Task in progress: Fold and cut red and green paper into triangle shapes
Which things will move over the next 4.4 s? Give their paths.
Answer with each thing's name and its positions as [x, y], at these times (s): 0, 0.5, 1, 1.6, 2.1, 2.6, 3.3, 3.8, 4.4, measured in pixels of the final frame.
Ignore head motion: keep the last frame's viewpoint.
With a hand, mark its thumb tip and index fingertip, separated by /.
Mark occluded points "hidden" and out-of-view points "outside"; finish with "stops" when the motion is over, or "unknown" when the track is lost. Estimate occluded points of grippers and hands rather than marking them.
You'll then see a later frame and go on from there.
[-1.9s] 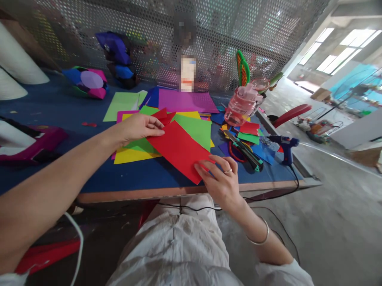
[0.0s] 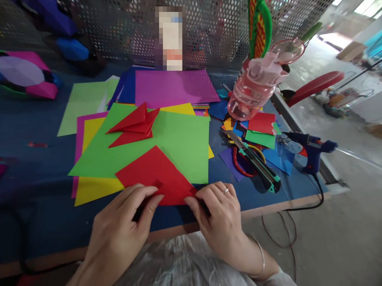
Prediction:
red paper sheet: [158, 180] [155, 180] [152, 180] [150, 178] [150, 177] [152, 175] [151, 174] [150, 174] [147, 178]
left hand: [157, 194]/[158, 192] [158, 192]/[167, 183] [177, 230]/[182, 202] [178, 228]/[185, 197] [178, 227]/[185, 196] [181, 224]/[189, 193] [173, 224]/[187, 196] [173, 223]/[189, 197] [173, 227]/[185, 198]
right hand: [188, 194]/[195, 205] [189, 183]/[195, 197] [191, 182]/[195, 198] [200, 189]/[204, 172] [203, 187]/[202, 173] [205, 185]/[209, 168] [213, 195]/[209, 171] [214, 206]/[205, 175] [205, 209]/[188, 201]

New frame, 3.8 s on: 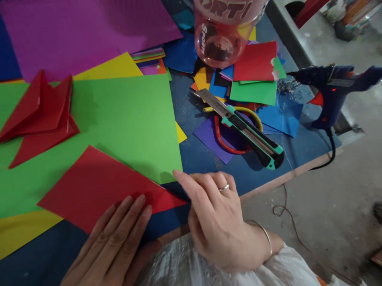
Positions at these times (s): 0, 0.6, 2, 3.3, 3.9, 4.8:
red paper sheet: [99, 188] [96, 192] [104, 193] [102, 200] [105, 194] [102, 194]
left hand: [149, 239]/[152, 215] [149, 243]/[151, 212] [167, 258]/[148, 213] outside/[115, 249] [132, 284]/[126, 254] [131, 260]/[125, 238]
right hand: [196, 207]/[174, 174] [183, 218]/[161, 210] [178, 229]/[158, 213] [183, 228]/[157, 216] [135, 258]/[132, 237] [196, 227]/[176, 212]

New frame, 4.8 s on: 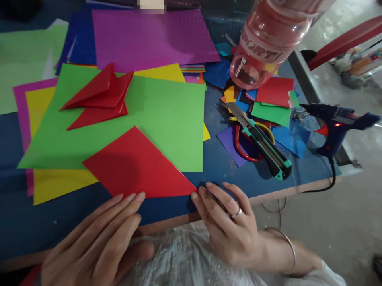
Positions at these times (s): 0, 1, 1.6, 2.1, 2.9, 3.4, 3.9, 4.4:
red paper sheet: [135, 167] [141, 168] [141, 169] [132, 167] [128, 164] [127, 164] [128, 165] [135, 168]
left hand: [142, 233]/[144, 209] [178, 234]/[187, 200] [156, 229]/[171, 201] [159, 252]/[162, 208] [163, 254]/[161, 216] [164, 251]/[160, 215] [164, 245]/[161, 214] [155, 234]/[163, 207]
right hand: [208, 213]/[190, 198] [213, 217]/[193, 201] [207, 212]/[194, 200] [175, 191]/[182, 193] [173, 202]/[186, 213] [187, 201]/[202, 212] [202, 197]/[220, 209] [185, 215]/[178, 193]

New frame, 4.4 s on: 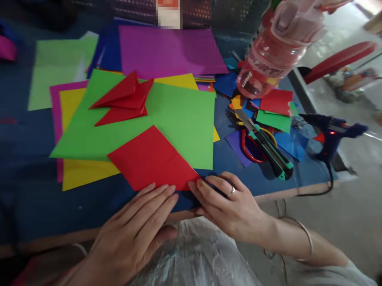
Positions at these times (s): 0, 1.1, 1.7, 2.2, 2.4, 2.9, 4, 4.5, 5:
red paper sheet: [153, 162] [162, 164] [159, 164] [158, 166] [157, 167] [157, 165] [156, 168] [156, 170] [133, 209]
left hand: [169, 224]/[177, 198] [168, 189]/[146, 210] [162, 192]/[136, 211] [137, 188]/[112, 210] [150, 188]/[122, 213] [157, 193]/[128, 214] [131, 182]/[100, 200] [162, 148]/[154, 121] [123, 159]/[127, 155]
right hand: [197, 207]/[190, 187] [201, 209]/[190, 188] [201, 210]/[191, 189] [201, 208]/[191, 189] [202, 209]/[192, 190] [201, 208]/[191, 188] [201, 210]/[190, 190] [201, 211]/[190, 192] [195, 220]/[187, 208]

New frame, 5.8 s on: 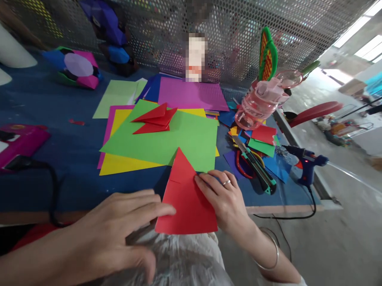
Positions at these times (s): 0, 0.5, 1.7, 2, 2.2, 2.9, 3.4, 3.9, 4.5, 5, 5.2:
red paper sheet: [185, 199] [185, 199] [186, 174] [189, 171] [190, 169] [190, 170] [189, 169] [189, 167] [191, 165] [189, 168] [190, 169]
left hand: [162, 235]/[172, 211] [154, 203]/[180, 193] unknown
right hand: [204, 189]/[195, 178] [209, 196]/[197, 192] [203, 177]/[204, 176] [203, 174]/[205, 167] [202, 175]/[205, 164] [200, 174]/[205, 165] [199, 174]/[205, 163] [193, 175]/[219, 147] [203, 176]/[222, 150] [216, 179]/[220, 153] [208, 191]/[192, 179]

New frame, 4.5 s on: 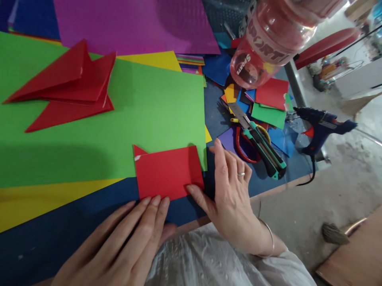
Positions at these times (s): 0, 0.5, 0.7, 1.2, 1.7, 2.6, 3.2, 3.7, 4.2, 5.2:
red paper sheet: [169, 172] [168, 173] [170, 173] [171, 176] [170, 176] [168, 181] [173, 172] outside outside [137, 258]
right hand: [192, 180]/[217, 139] [212, 180]/[215, 146] [202, 203]/[176, 191] [197, 208]/[168, 202] [202, 207]/[180, 201] [170, 200]/[168, 165] [177, 188]/[173, 145] outside [198, 263]/[184, 273] [191, 238]/[181, 247]

